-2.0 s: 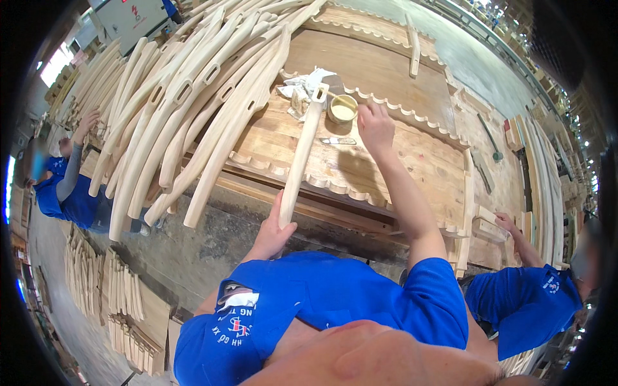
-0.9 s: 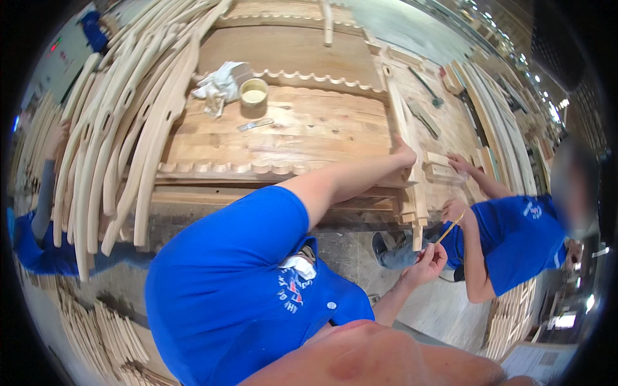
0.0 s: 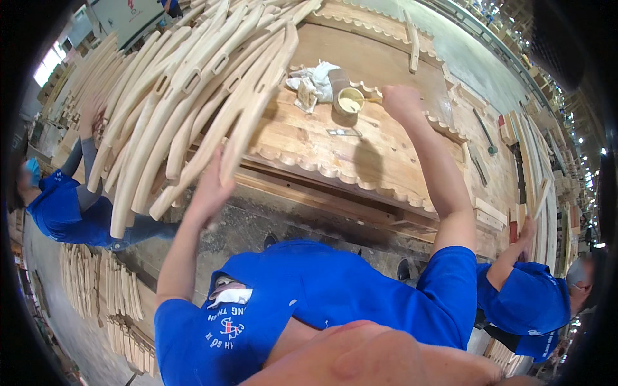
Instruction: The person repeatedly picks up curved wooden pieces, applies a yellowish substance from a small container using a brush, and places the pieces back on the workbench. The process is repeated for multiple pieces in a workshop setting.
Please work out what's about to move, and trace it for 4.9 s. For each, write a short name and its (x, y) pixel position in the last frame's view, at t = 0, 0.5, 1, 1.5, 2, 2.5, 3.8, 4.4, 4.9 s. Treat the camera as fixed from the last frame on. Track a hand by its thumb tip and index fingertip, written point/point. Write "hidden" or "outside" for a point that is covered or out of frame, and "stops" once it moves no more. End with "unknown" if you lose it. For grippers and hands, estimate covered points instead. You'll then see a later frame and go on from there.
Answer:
thin wooden glue brush: (370, 98) (369, 108) (370, 114) (332, 97) (322, 107) (321, 95) (306, 80) (316, 93) (317, 98)
long curved slotted wooden piece: (256, 101) (304, 115) (300, 115) (301, 119) (297, 117) (296, 121) (295, 116) (294, 119) (294, 123)
left hand: (226, 180)/(218, 143) (278, 218)/(273, 185) (275, 223)/(265, 187) (282, 225)/(273, 190) (282, 225)/(277, 191) (285, 224)/(279, 191) stops
right hand: (389, 97)/(388, 98) (383, 120)/(384, 121) (381, 126)/(378, 130) (351, 109)/(350, 109) (340, 113)/(341, 111) (340, 104)/(342, 103) (323, 67)/(321, 70) (337, 99)/(338, 98) (337, 108)/(338, 106)

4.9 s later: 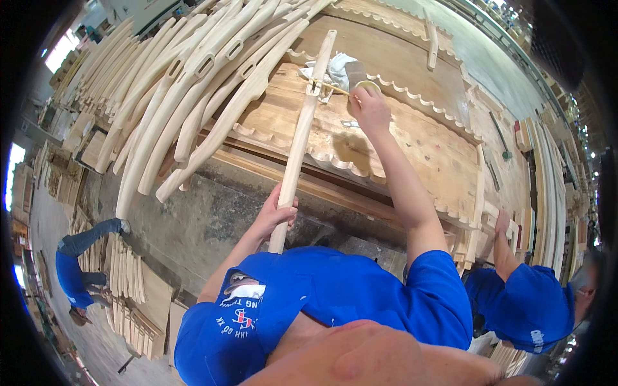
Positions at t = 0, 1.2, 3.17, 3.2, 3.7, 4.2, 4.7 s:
thin wooden glue brush: (333, 88) (505, 331) (396, 105) (395, 104) (384, 115) (364, 78) (363, 79)
long curved slotted wooden piece: (308, 112) (484, 194) (477, 167) stops
short wooden piece with end slot: hidden hidden (211, 65) (227, 76) (311, 148) stops
left hand: (295, 212)/(291, 181) (470, 250)/(466, 224) (181, 106)/(186, 103) (204, 127)/(203, 119) (289, 199)/(298, 182) stops
right hand: (352, 99)/(354, 98) (487, 334)/(488, 336) (408, 115)/(410, 116) (409, 115)/(411, 115) (398, 117)/(394, 122) (381, 92)/(382, 90) (381, 91)/(382, 90)

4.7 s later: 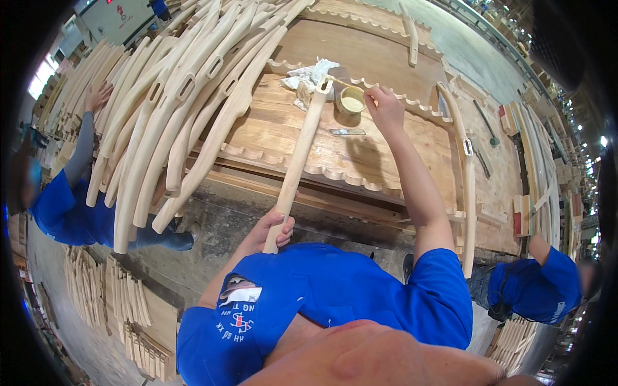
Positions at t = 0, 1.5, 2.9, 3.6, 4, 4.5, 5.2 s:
thin wooden glue brush: (348, 85) (326, 80) (334, 103) (445, 226) (474, 273) (486, 267) (439, 176)
long curved slotted wooden piece: (467, 159) (467, 159) (467, 159) (463, 165) (469, 169) (474, 178) (474, 160)
short wooden piece with end slot: (298, 159) (298, 160) (296, 162) (465, 166) (457, 166) (464, 169) (457, 162)
left hand: (282, 215)/(297, 196) (286, 216)/(295, 201) (279, 215)/(292, 193) (456, 184)/(448, 172) (451, 183)/(444, 171) (465, 189)/(454, 190) (206, 170)/(208, 141)
right hand: (367, 96)/(368, 95) (341, 68)/(343, 71) (348, 117)/(352, 115) (466, 258)/(473, 260) (458, 265)/(453, 267) (468, 264)/(465, 266) (466, 193)/(456, 189)

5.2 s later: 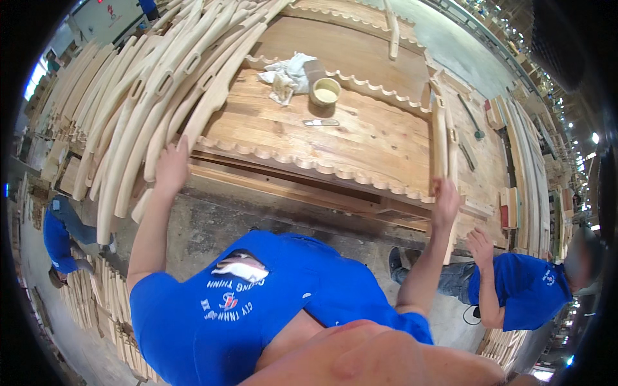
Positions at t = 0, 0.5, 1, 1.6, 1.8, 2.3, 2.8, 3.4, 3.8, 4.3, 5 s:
thin wooden glue brush: (416, 164) (347, 87) (346, 101) (344, 107) (344, 102) (288, 103) (282, 108) (284, 109) (286, 98) (282, 96) (278, 83)
long curved slotted wooden piece: (212, 99) (212, 112) (256, 121) stops
left hand: (184, 162)/(186, 135) (204, 171)/(194, 135) (243, 192)/(236, 160) stops
right hand: (445, 180)/(434, 177) (365, 80)/(364, 80) (359, 111)/(363, 114) (357, 119)/(353, 126) (356, 112)/(356, 119) (305, 108)/(306, 117) (299, 111)/(303, 112) (302, 118)/(306, 116) (305, 103)/(312, 105) (304, 91)/(309, 90) (304, 74)/(307, 73)

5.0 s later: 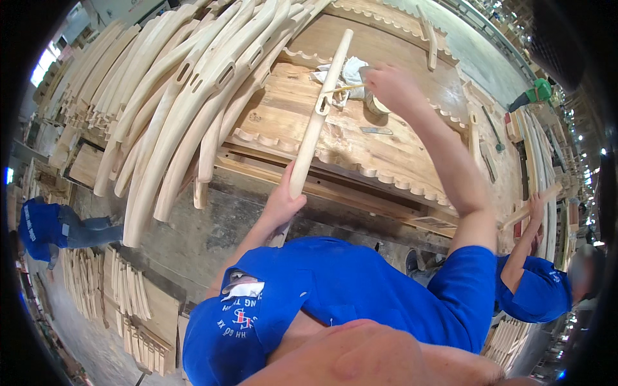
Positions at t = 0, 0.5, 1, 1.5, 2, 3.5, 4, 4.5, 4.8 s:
thin wooden glue brush: (345, 88) (343, 105) (420, 134) (515, 281) (509, 303) (397, 111) (397, 117) (393, 105) (396, 114)
long curved slotted wooden piece: (315, 125) (314, 127) (340, 113) (494, 193) (484, 192) (485, 180) stops
short wooden piece with end slot: hidden hidden hidden hidden hidden (154, 41) (216, 38) (342, 155) (342, 160)
left hand: (302, 197)/(293, 161) (300, 204)/(290, 175) (317, 200)/(307, 168) (478, 231)/(475, 215) (475, 237)/(465, 225) (132, 72)/(122, 73) (238, 99)/(227, 91) (343, 212)/(336, 204) (336, 216)/(328, 202)
right hand: (373, 84)/(374, 83) (360, 117)/(364, 116) (421, 160)/(425, 156) (496, 290)/(500, 288) (492, 310)/(493, 309) (414, 120)/(416, 123) (415, 124)/(417, 123) (407, 116)/(406, 119) (410, 122)/(412, 120)

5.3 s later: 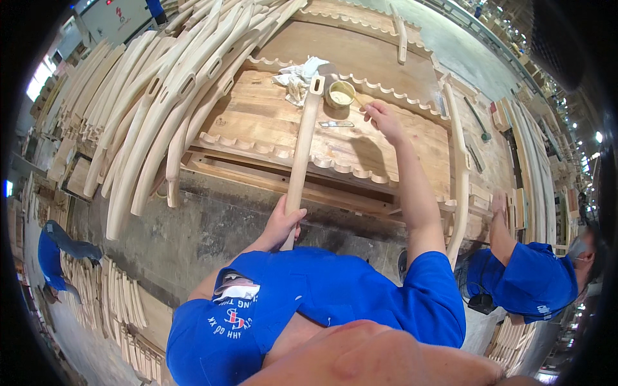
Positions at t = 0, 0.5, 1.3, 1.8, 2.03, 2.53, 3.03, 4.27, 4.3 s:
thin wooden glue brush: (355, 99) (338, 84) (339, 93) (316, 80) (316, 81) (330, 82) (341, 82) (490, 250) (492, 255)
short wooden piece with end slot: (302, 157) (303, 156) (302, 157) (302, 154) (304, 158) (302, 158) (302, 156) (443, 167) (447, 164)
left hand: (304, 212)/(299, 199) (304, 210)/(299, 197) (305, 212)/(300, 199) (305, 212)/(298, 195) (307, 212)/(298, 191) (307, 212)/(295, 187) (305, 211)/(295, 188) (441, 205)/(435, 195) (447, 201)/(440, 192)
right hand: (366, 106)/(360, 112) (358, 93)/(360, 92) (363, 102)/(364, 101) (328, 66)/(330, 67) (324, 67)/(327, 68) (365, 69)/(366, 70) (358, 91)/(359, 90) (474, 261)/(477, 255) (475, 271)/(478, 264)

